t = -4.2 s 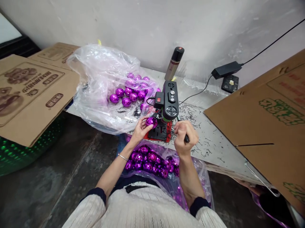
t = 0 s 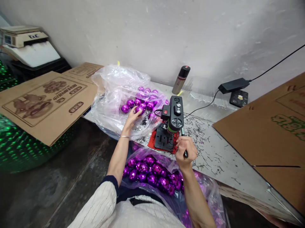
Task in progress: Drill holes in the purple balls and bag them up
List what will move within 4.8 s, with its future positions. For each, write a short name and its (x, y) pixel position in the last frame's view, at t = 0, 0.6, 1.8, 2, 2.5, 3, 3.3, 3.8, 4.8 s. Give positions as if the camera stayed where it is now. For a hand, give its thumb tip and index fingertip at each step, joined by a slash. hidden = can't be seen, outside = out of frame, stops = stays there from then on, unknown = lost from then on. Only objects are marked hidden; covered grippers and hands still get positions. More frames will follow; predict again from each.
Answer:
drill press lever handle: (185, 153) (193, 149) (184, 155) (182, 156) (181, 156) (181, 156) (181, 156) (195, 148) (187, 152)
shiny purple ball: (139, 110) (161, 136) (167, 136) (167, 136) (167, 136) (167, 136) (167, 136) (167, 136) hidden
left hand: (142, 110)/(139, 106) (164, 141)/(159, 131) (168, 142)/(166, 130) (168, 142)/(166, 131) (169, 143)/(166, 131) (169, 143)/(167, 131) (169, 143)/(167, 131) (168, 144)/(165, 131) (152, 113)/(147, 108)
right hand: (181, 141)/(177, 149) (187, 136)/(182, 144) (180, 144)/(176, 148) (179, 147)/(174, 149) (179, 147)/(174, 149) (179, 147)/(174, 150) (180, 147)/(174, 150) (187, 137)/(181, 144) (183, 140)/(178, 147)

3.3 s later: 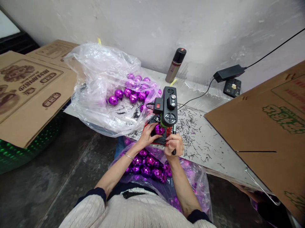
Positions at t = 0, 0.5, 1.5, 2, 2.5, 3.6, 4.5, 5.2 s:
drill press lever handle: (173, 151) (188, 145) (180, 148) (183, 148) (185, 147) (174, 150) (181, 149) (179, 149)
shiny purple ball: (142, 108) (142, 108) (139, 104) (148, 129) (157, 128) (159, 129) (154, 155) hidden
shiny purple ball: (113, 100) (113, 100) (113, 100) (113, 100) (113, 100) (113, 100) (113, 100) (134, 117)
left hand: (161, 136)/(159, 123) (161, 137)/(158, 123) (143, 105)/(138, 99) (148, 131)/(146, 124) (159, 133)/(155, 122) (162, 135)/(159, 124) (159, 159)/(156, 140) unknown
right hand: (172, 142)/(167, 144) (181, 132)/(174, 141) (177, 136)/(171, 143) (179, 134)/(172, 142) (181, 133)/(174, 140) (173, 143)/(167, 143) (178, 136)/(171, 142) (176, 136)/(170, 144)

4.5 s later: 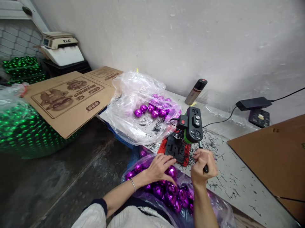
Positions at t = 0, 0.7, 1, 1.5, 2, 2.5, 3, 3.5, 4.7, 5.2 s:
drill press lever handle: (205, 168) (203, 168) (204, 167) (204, 169) (205, 168) (204, 168) (197, 170) (196, 170) (203, 169) (202, 168)
shiny purple ball: (138, 113) (156, 130) (165, 139) (176, 144) (176, 143) (177, 146) (177, 146) (178, 145) hidden hidden
right hand: (202, 154)/(194, 159) (200, 154)/(193, 160) (201, 154)/(193, 159) (200, 155)/(193, 159) (200, 155)/(193, 159) (201, 155)/(194, 160) (195, 160)/(188, 160) (196, 161)/(188, 162) (200, 154)/(193, 160) (199, 155)/(192, 160)

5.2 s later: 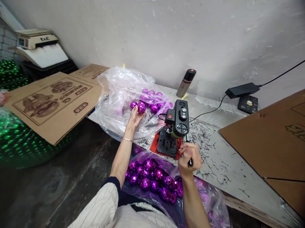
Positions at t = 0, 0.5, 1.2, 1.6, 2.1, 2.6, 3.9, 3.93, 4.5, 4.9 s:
drill press lever handle: (190, 161) (192, 161) (191, 162) (186, 163) (181, 163) (193, 161) (192, 161) (192, 160) (196, 160) (195, 161)
shiny purple ball: (141, 108) (161, 135) (169, 140) (170, 141) (169, 142) (169, 172) hidden hidden hidden hidden
shiny purple ball: (134, 105) (134, 105) (134, 105) (134, 105) (134, 105) (134, 105) (146, 117) (148, 119) (165, 139) (168, 140)
left hand: (139, 106)/(138, 105) (161, 135)/(159, 131) (171, 145)/(167, 134) (172, 147)/(168, 136) (172, 147)/(168, 136) (172, 182)/(172, 162) (145, 115)/(144, 111) (147, 118)/(146, 114) (167, 144)/(164, 134) (171, 147)/(168, 135)
right hand: (187, 149)/(180, 154) (188, 148)/(181, 153) (187, 149)/(181, 154) (184, 153)/(178, 155) (182, 155)/(176, 156) (190, 147)/(183, 154) stops

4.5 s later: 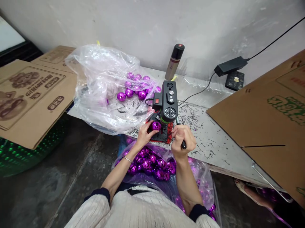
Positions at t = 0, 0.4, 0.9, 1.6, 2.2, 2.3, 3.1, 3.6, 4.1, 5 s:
drill press lever handle: (183, 144) (183, 145) (182, 146) (175, 148) (185, 142) (184, 143) (178, 146) (185, 141) (183, 143) (181, 146)
shiny purple ball: (156, 126) (158, 127) (160, 127) (160, 127) (159, 134) (160, 139) hidden hidden hidden hidden
shiny purple ball: (129, 93) (129, 93) (129, 93) (129, 93) (129, 93) (129, 93) (124, 96) (136, 117) (155, 126) (160, 127)
left hand: (158, 130)/(154, 121) (161, 133)/(158, 122) (163, 133)/(158, 121) (162, 133)/(159, 122) (163, 144)/(160, 129) (164, 149)/(161, 132) (125, 91)/(121, 94) (133, 114)/(135, 111) (159, 131)/(155, 121) (162, 133)/(159, 121)
right hand: (178, 130)/(173, 138) (178, 131)/(172, 138) (176, 133)/(171, 139) (173, 140)/(167, 141) (179, 130)/(172, 138) (179, 130)/(172, 138) (176, 134)/(169, 140) (179, 128)/(173, 137) (178, 131)/(172, 137) (175, 134)/(170, 139)

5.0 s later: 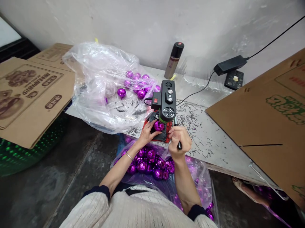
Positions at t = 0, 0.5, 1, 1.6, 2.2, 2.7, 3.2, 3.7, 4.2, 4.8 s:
drill press lever handle: (179, 145) (173, 147) (173, 146) (181, 144) (179, 146) (178, 145) (182, 143) stops
shiny purple ball: (159, 126) (158, 126) (159, 125) (158, 157) hidden hidden hidden hidden hidden hidden
shiny purple ball: (122, 92) (122, 92) (122, 92) (122, 92) (122, 92) (123, 92) (143, 126) (157, 127) (159, 128) (154, 124)
left hand: (161, 132)/(158, 120) (161, 132)/(158, 120) (161, 132)/(158, 121) (160, 162)/(160, 147) (149, 138)/(152, 138) (129, 93)/(125, 88) (145, 125)/(144, 118) (160, 131)/(156, 120) (160, 134)/(158, 123) (154, 126)/(152, 119)
right hand: (174, 133)/(168, 139) (171, 138)/(166, 140) (170, 139)/(165, 141) (177, 131)/(170, 138) (175, 134)/(169, 140) (173, 134)/(168, 139) (177, 130)/(171, 138) stops

